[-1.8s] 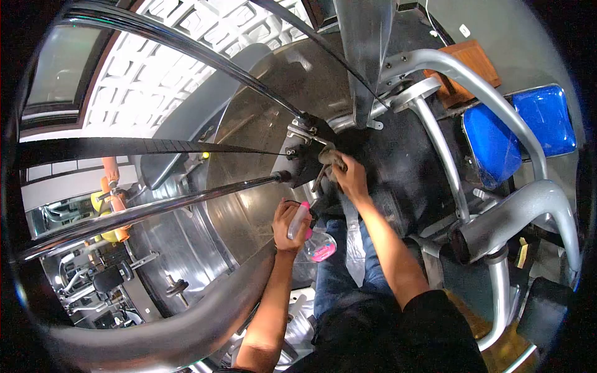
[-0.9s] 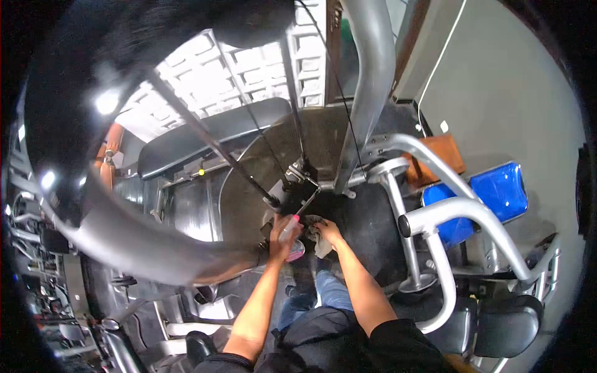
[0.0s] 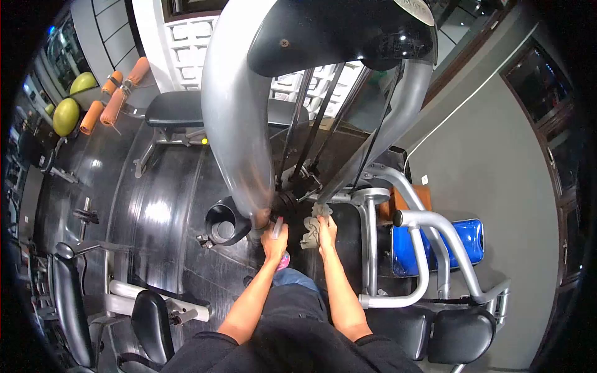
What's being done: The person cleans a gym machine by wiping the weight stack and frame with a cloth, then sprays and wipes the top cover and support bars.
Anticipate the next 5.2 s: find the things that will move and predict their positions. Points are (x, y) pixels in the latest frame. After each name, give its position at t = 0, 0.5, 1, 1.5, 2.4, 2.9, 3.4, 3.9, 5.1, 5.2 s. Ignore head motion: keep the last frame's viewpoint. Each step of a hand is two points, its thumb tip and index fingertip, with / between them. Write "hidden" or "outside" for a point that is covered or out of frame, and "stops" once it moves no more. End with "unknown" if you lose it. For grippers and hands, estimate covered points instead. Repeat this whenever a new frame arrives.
clear spray bottle with pink nozzle: (279, 242) (273, 244) (271, 246) (273, 242) (272, 239) (268, 239) (262, 241) (263, 240) (266, 247) (266, 250)
khaki cleaning cloth: (314, 227) (285, 198) (286, 189) (278, 183) (298, 185) (281, 221) (293, 221) (292, 225) (284, 245) (288, 248)
left hand: (285, 220)/(280, 227) (279, 228)/(278, 227) (279, 232)/(277, 232) (282, 230)/(281, 231) (284, 228)/(280, 226) (280, 234)/(276, 234) (275, 239)/(271, 240) (277, 240)/(273, 241) (279, 245)/(277, 246) (279, 249)/(278, 248)
right hand: (318, 213)/(317, 209) (286, 203)/(283, 193) (289, 187)/(287, 182) (278, 184)/(279, 181) (298, 184)/(298, 182) (280, 227)/(284, 214) (292, 219)/(290, 222) (303, 217)/(301, 214) (293, 235)/(288, 232) (299, 239)/(294, 234)

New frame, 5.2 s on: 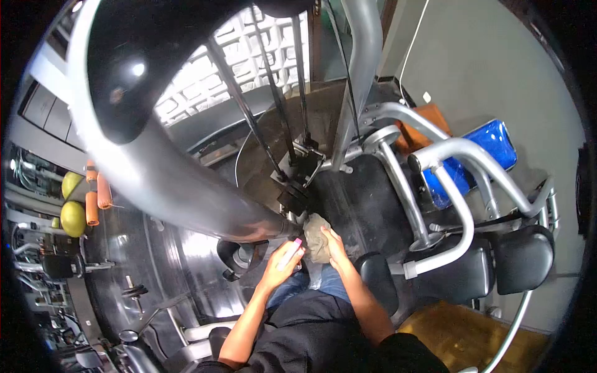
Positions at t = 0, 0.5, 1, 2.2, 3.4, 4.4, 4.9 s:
clear spray bottle with pink nozzle: (291, 256) (267, 283) (255, 291) (214, 282) (213, 266) (209, 254) (210, 250)
khaki cleaning cloth: (316, 239) (320, 249) (306, 261) (271, 257) (251, 281) (264, 265) (239, 280)
left hand: (302, 250)/(302, 249) (278, 275)/(274, 272) (260, 279)/(255, 284) (219, 270)/(223, 264) (223, 263)/(227, 262) (218, 259)/(225, 257) (217, 257)/(224, 258)
right hand: (323, 225)/(317, 221) (330, 239)/(321, 233) (310, 251)/(302, 242) (268, 251)/(272, 242) (254, 277)/(261, 273) (274, 257)/(279, 246) (239, 285)/(248, 280)

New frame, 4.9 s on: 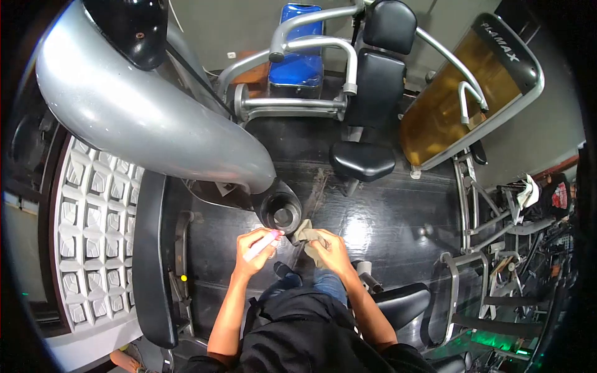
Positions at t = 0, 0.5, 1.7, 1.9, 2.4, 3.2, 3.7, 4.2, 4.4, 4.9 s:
clear spray bottle with pink nozzle: (264, 246) (267, 245) (267, 298) (258, 291) (213, 277) (210, 263) (207, 261) (196, 266) (194, 265) (199, 267)
khaki cleaning cloth: (307, 239) (317, 235) (313, 247) (304, 240) (278, 250) (272, 238) (252, 252) (296, 215) (282, 212) (287, 213)
left hand: (275, 241)/(278, 234) (276, 238)/(280, 230) (261, 282)/(264, 277) (256, 276)/(259, 272) (214, 262)/(220, 262) (214, 249)/(219, 249) (210, 244)/(215, 246) (195, 248)/(202, 250) (191, 248)/(198, 249) (197, 251)/(204, 253)
right hand: (312, 240)/(310, 230) (319, 231)/(312, 225) (320, 233)/(316, 224) (308, 244)/(311, 233) (289, 241)/(281, 235) (288, 231)/(277, 224) (252, 256)/(256, 239) (280, 227)/(285, 226) (272, 231)/(276, 227) (275, 228)/(281, 225)

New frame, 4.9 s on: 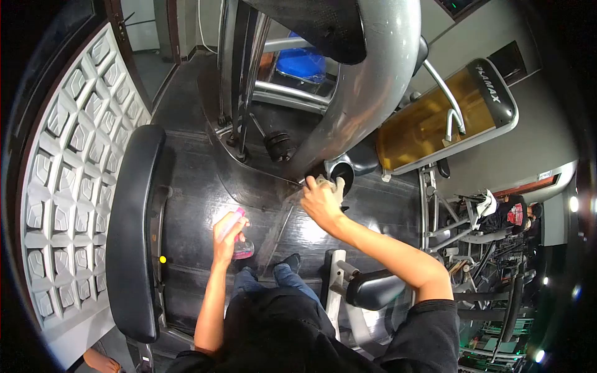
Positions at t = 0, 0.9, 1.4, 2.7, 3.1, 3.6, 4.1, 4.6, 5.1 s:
clear spray bottle with pink nozzle: (239, 236) (261, 233) (284, 225) (306, 231) (299, 237) (307, 225) (288, 197) (266, 185) (246, 181)
khaki cleaning cloth: (324, 186) (339, 169) (341, 181) (328, 193) (322, 196) (354, 184) (341, 195) (303, 217) (281, 191)
left hand: (241, 217)/(245, 219) (264, 212)/(267, 215) (288, 205)/(288, 208) (305, 213)/(304, 216) (297, 219)/(296, 220) (308, 207)/(306, 208) (303, 186)/(298, 190) (285, 176)/(275, 181) (264, 172)/(256, 176)
right hand: (309, 200)/(317, 197) (348, 182)/(342, 162) (353, 192)/(343, 179) (338, 178)/(327, 174) (328, 177)/(318, 178) (368, 166)/(353, 164) (366, 178)/(343, 172) (328, 215)/(312, 204) (301, 188)/(293, 179)

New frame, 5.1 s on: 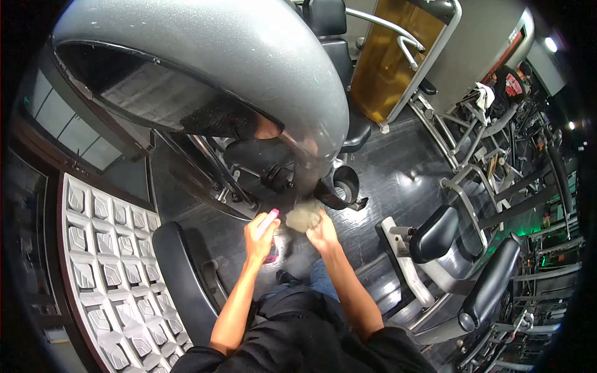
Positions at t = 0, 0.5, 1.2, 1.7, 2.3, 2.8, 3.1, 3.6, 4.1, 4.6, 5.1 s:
clear spray bottle with pink nozzle: (269, 235) (253, 251) (258, 254) (257, 255) (266, 251) (262, 249) (262, 240) (254, 239) (239, 239) (235, 237) (243, 237)
khaki cleaning cloth: (303, 217) (302, 199) (292, 205) (287, 199) (302, 210) (329, 196) (323, 191) (303, 202) (288, 206) (286, 205) (304, 203)
left hand: (278, 219)/(274, 225) (258, 235)/(259, 240) (263, 239)/(264, 242) (262, 240)/(264, 243) (271, 235)/(273, 239) (266, 233)/(267, 237) (268, 224)/(270, 228) (260, 224)/(263, 226) (241, 222)/(245, 227) (238, 219)/(241, 224) (248, 219)/(251, 223)
right hand: (317, 204)/(306, 201) (317, 189)/(310, 181) (309, 185)/(296, 182) (297, 183)/(287, 180) (314, 193)/(300, 190) (343, 177)/(349, 171) (326, 181)/(338, 172) (306, 188)/(316, 182) (296, 186)/(300, 180) (297, 182)/(294, 178) (316, 179)/(313, 175)

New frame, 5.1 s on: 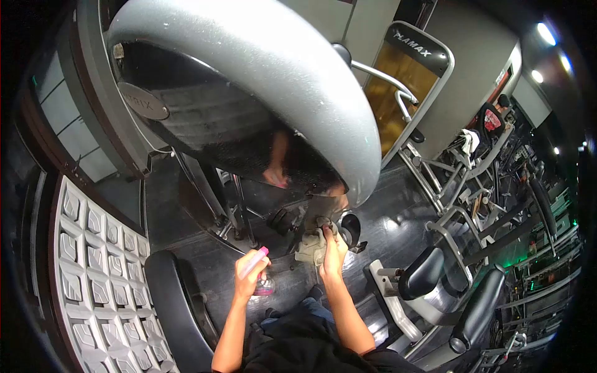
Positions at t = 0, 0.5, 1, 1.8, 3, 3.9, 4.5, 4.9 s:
clear spray bottle with pink nozzle: (260, 273) (269, 280) (280, 285) (269, 275) (240, 239) (269, 249) (266, 253) (227, 212)
khaki cleaning cloth: (314, 245) (324, 243) (350, 227) (330, 229) (315, 217) (353, 208) (351, 214) (330, 218)
left hand: (266, 257)/(267, 261) (274, 265)/(275, 268) (284, 267)/(283, 270) (274, 258)/(275, 261) (247, 232)/(248, 235) (274, 238)/(276, 238) (277, 241)/(276, 230) (251, 200)/(251, 185)
right hand: (327, 224)/(323, 220) (336, 223)/(338, 224) (340, 222)/(355, 213) (321, 225)/(331, 219) (311, 221)/(315, 211) (337, 205)/(356, 191) (337, 217)/(356, 201) (321, 211)/(336, 208)

